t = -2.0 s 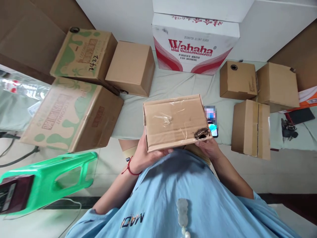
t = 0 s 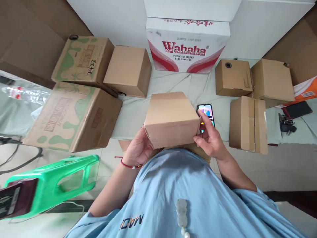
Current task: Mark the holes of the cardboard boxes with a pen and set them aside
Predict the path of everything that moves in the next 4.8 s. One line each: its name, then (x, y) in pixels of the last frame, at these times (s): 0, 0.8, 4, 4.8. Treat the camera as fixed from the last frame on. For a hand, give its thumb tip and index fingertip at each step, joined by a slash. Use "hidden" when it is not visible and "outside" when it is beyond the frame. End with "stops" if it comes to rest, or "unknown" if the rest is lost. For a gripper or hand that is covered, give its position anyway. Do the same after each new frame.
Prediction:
small brown cardboard box with torn corner hole: (171, 120) (172, 114) (165, 131) (173, 129)
left hand: (149, 122)/(157, 121) (148, 135)/(152, 124) (155, 168)/(140, 130) (187, 155)/(191, 135)
right hand: (193, 136)/(196, 112) (189, 132)/(184, 124) (199, 120)/(199, 118) (192, 120)/(190, 118)

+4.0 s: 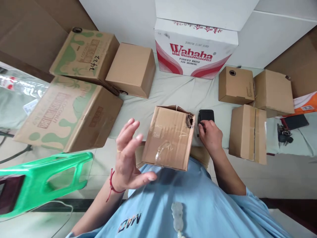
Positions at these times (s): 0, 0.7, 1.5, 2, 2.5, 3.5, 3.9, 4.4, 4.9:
small brown cardboard box with torn corner hole: (169, 138) (176, 134) (178, 132) (177, 133) (178, 133) (176, 134) (188, 98) (185, 94) (189, 96)
black and clear pen: hidden hidden (225, 116) (218, 115) (223, 119) (206, 128) (200, 131) stops
black smartphone: (207, 118) (207, 118) (207, 118) (207, 118) (207, 118) (207, 118) (207, 118) (207, 118) (209, 124)
left hand: (157, 175)/(144, 135) (189, 163)/(194, 143) (191, 158)/(196, 140) (190, 159)/(198, 141) (190, 158)/(198, 141) (157, 142)/(157, 121) (188, 121)/(172, 86) (190, 119)/(203, 103) (191, 120)/(204, 108)
right hand: (200, 125)/(200, 123) (193, 125)/(191, 122) (210, 114)/(207, 110) (199, 110)/(194, 112) (202, 114)/(197, 119) (197, 126)/(189, 119) (201, 109)/(203, 85) (212, 117)/(221, 108) (199, 130)/(214, 123)

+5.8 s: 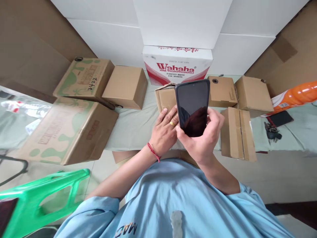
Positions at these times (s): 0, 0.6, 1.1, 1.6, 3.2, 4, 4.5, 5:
small brown cardboard box with torn corner hole: (168, 102) (169, 107) (164, 107) (161, 110) (256, 87) stops
plain brown cardboard box with corner hole: (125, 87) (125, 87) (125, 87) (125, 87) (125, 87) (134, 93) (129, 96) (151, 115)
black smartphone: (193, 108) (198, 111) (200, 131) stops
left hand: (178, 125)/(188, 113) (173, 130)/(180, 119) (165, 128)/(144, 112) (148, 132)/(138, 119) (131, 118)/(125, 114) (155, 121)/(147, 105) (136, 121)/(133, 116) unknown
right hand: (177, 125)/(204, 107) (183, 124)/(208, 109) (196, 139)/(206, 129) (181, 124)/(179, 88) unknown

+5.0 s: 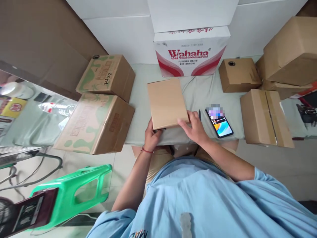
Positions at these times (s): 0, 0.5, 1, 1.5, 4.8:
plain brown cardboard box with corner hole: (167, 104) (177, 115) (178, 114) (171, 114) (185, 129)
right hand: (178, 119)/(181, 112) (187, 137)/(187, 120) (204, 125)/(190, 122) (192, 133)/(184, 126) (206, 125)/(200, 120)

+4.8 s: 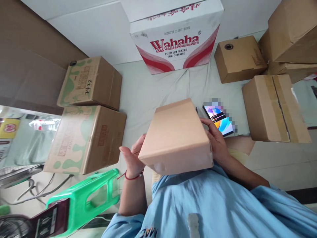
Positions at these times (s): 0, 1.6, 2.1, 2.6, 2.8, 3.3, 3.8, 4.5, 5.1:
plain brown cardboard box with corner hole: (177, 138) (151, 143) (163, 128) (171, 131) (177, 117) (174, 118) (169, 124) (169, 129) (160, 134)
black and clear pen: (197, 111) (197, 111) (197, 111) (197, 111) (197, 111) (197, 111) (197, 111) (197, 111) (212, 98)
right hand: (202, 129)/(196, 121) (184, 160)/(180, 144) (190, 153)/(183, 132) (202, 141)/(188, 127) (212, 128)/(190, 127) (195, 138)/(188, 132) (190, 146)/(185, 139) (193, 152)/(185, 135) (195, 120)/(194, 111)

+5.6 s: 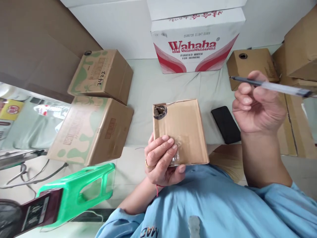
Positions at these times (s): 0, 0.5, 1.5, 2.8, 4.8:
plain brown cardboard box with corner hole: (180, 132) (182, 135) (182, 132) (192, 124) (171, 124)
black and clear pen: (270, 86) (184, 90) (186, 90) hidden (207, 122)
black smartphone: (226, 124) hidden hidden (224, 119) (244, 115)
left hand: (183, 166)/(180, 146) (183, 166)/(183, 146) (184, 167)/(183, 147) (196, 157)/(193, 138) (164, 153)/(149, 147)
right hand: (248, 87)/(242, 85) (160, 102)/(164, 111) (167, 93)/(172, 107) (221, 125)/(232, 113) (231, 122)/(253, 113)

